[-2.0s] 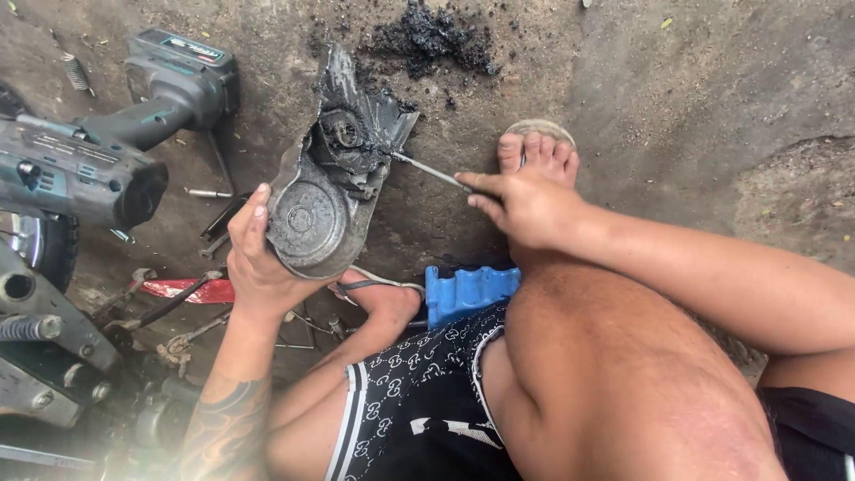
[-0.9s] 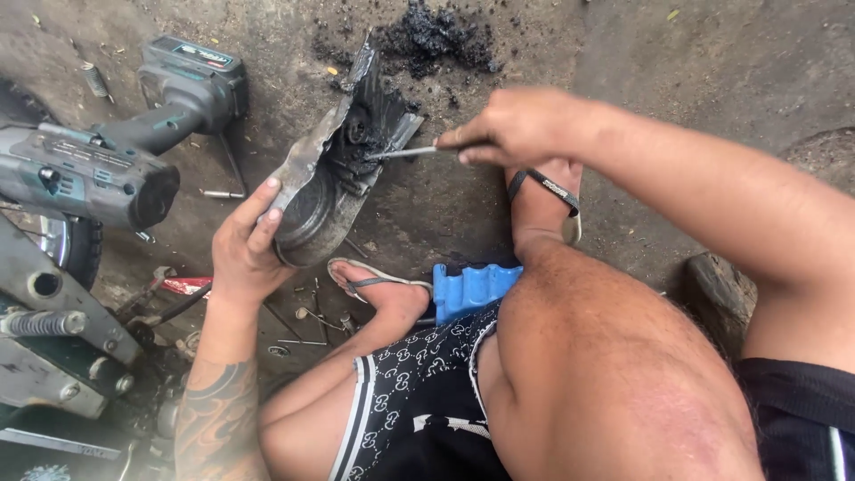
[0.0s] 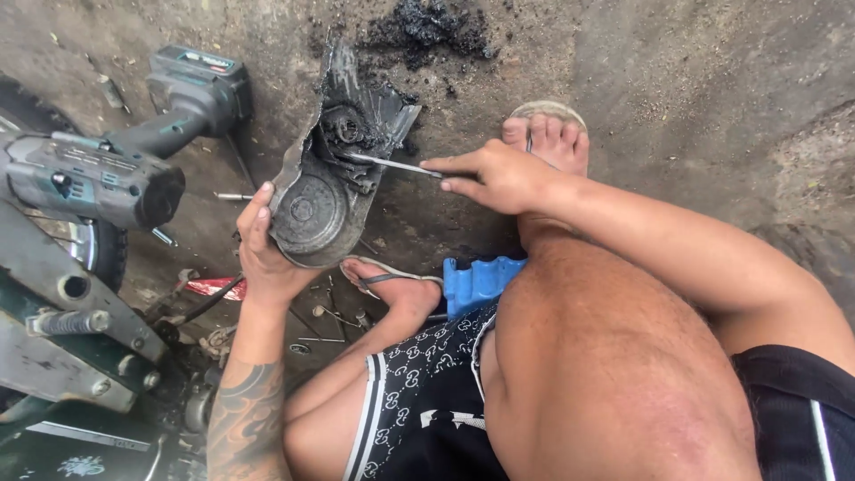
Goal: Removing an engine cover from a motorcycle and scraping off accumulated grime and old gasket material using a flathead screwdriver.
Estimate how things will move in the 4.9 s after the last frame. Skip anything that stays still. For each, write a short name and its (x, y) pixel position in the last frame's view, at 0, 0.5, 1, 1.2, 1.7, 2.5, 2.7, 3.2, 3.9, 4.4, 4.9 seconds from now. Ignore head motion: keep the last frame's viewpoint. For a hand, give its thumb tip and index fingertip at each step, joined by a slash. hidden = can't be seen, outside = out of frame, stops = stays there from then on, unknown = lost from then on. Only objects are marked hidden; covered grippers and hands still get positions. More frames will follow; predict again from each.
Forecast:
flathead screwdriver: (422, 170) (461, 158) (458, 138) (461, 138) (459, 67) (484, 79) outside outside (557, 2) outside outside
left hand: (344, 246)/(268, 210) (358, 251)/(274, 203) (346, 245)/(270, 195) (346, 244)/(271, 194) (344, 247)/(255, 185) stops
right hand: (455, 188)/(433, 170) (481, 165)/(462, 147) (478, 147)/(459, 129) (483, 149)/(465, 131) (490, 98)/(476, 63) (516, 85)/(511, 64) (497, 1)/outside outside (571, 38)/(564, 54) outside outside

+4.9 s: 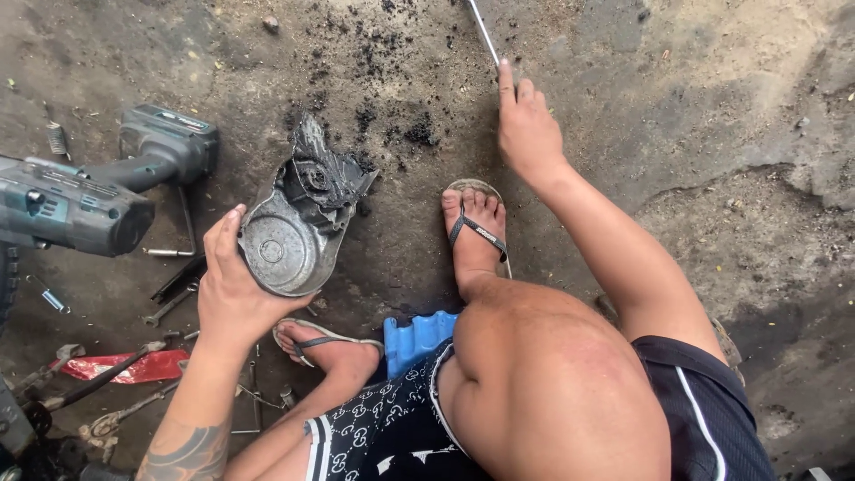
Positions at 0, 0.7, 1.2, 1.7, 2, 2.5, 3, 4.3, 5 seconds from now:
flathead screwdriver: (490, 47) (498, 36) (503, 91) (415, 198) (369, 204) (368, 206) (370, 176) (379, 159) (415, 197)
left hand: (309, 294)/(231, 214) (307, 296)/(226, 217) (303, 296)/(222, 220) (298, 295)/(196, 209) (303, 298)/(205, 216) (310, 300)/(216, 227) (300, 298)/(209, 219) (300, 289)/(228, 212) (304, 287)/(232, 222)
right hand: (515, 110)/(511, 59) (511, 55)/(504, 79) (519, 117)/(514, 124) (436, 213)/(431, 194) (406, 210)/(380, 190) (416, 214)/(385, 190) (416, 201)/(396, 168) (419, 162)/(410, 154) (437, 202)/(438, 200)

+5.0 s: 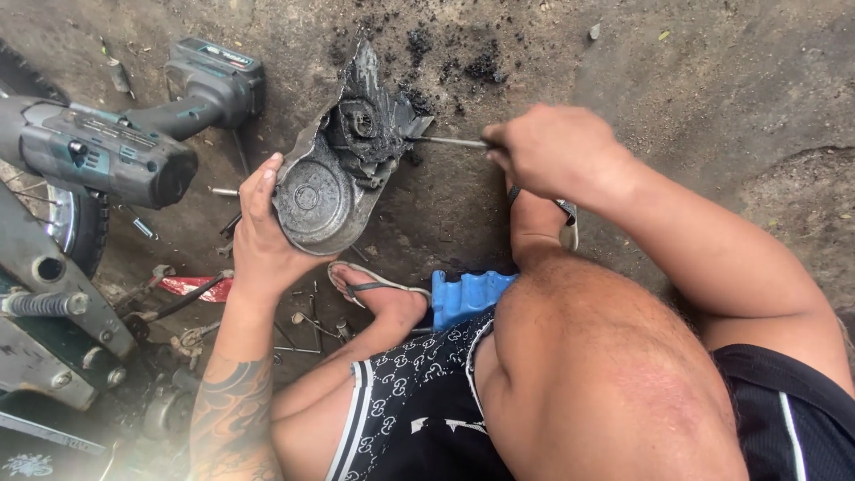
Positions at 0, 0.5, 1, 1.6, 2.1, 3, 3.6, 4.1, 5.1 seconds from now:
flathead screwdriver: (474, 144) (470, 155) (457, 157) (465, 158) (462, 151) (453, 128) (447, 147) (424, 130) (417, 135)
left hand: (350, 240)/(273, 170) (352, 238)/(278, 170) (365, 243)/(278, 164) (369, 245)/(276, 168) (371, 247)/(274, 170) (372, 252)/(272, 172) (373, 249)/(267, 171) (364, 249)/(256, 166) (358, 250)/(247, 166)
right hand: (500, 152)/(502, 148) (493, 165)/(491, 159) (481, 171)/(476, 153) (493, 169)/(482, 151) (491, 166)/(472, 145) (487, 150)/(475, 133) (482, 150)/(470, 138) (471, 140)/(441, 121) (462, 154)/(435, 131)

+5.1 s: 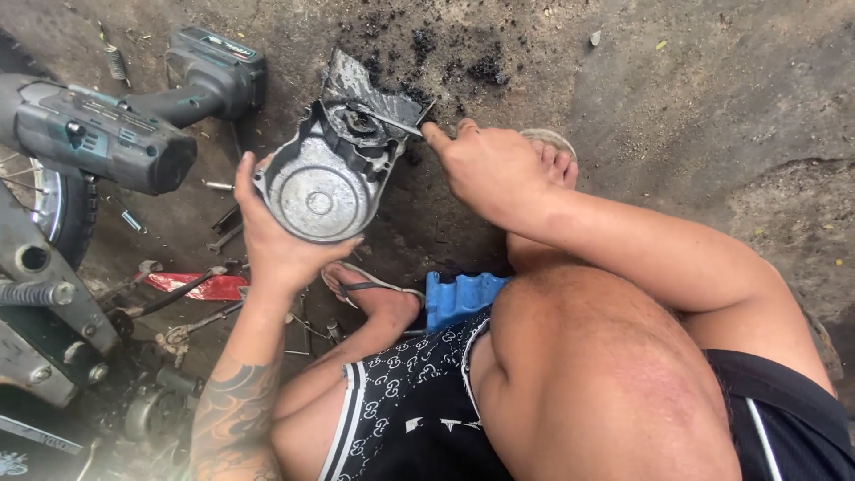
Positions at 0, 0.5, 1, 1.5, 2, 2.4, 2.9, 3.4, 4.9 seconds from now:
flathead screwdriver: (415, 131) (411, 113) (408, 112) (410, 132) (422, 127) (407, 101) (423, 103) (418, 113) (443, 124)
left hand: (356, 245)/(246, 159) (355, 244)/(243, 154) (358, 246)/(247, 159) (358, 243)/(246, 158) (357, 247)/(245, 159) (341, 240)/(241, 163) (339, 239)/(241, 164) (350, 241)/(252, 164) (369, 240)/(273, 175)
right hand: (460, 151)/(434, 128) (450, 130)/(422, 108) (450, 131)/(420, 109) (449, 146)/(426, 129) (459, 145)/(437, 124) (449, 115)/(419, 85) (454, 119)/(437, 92) (454, 128)/(435, 105) (484, 148)/(481, 135)

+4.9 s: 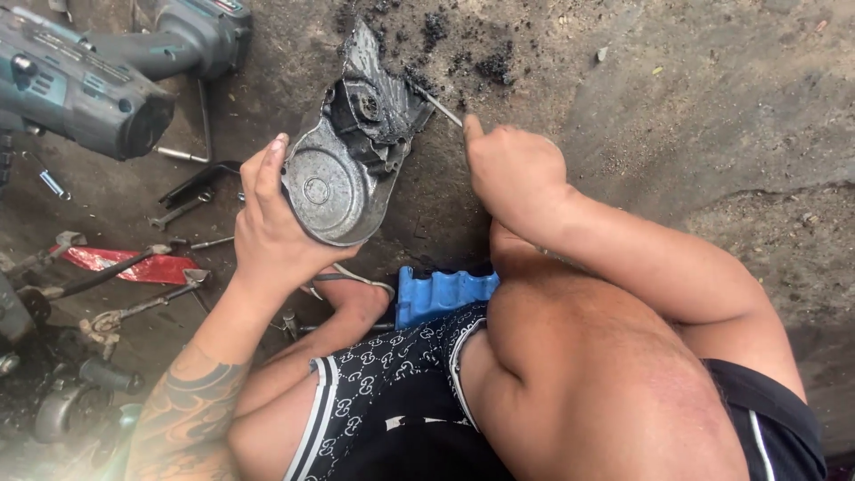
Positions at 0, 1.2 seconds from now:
left hand: (361, 230)/(273, 145) (304, 203)/(294, 181)
right hand: (495, 151)/(492, 137) (508, 131)/(474, 122)

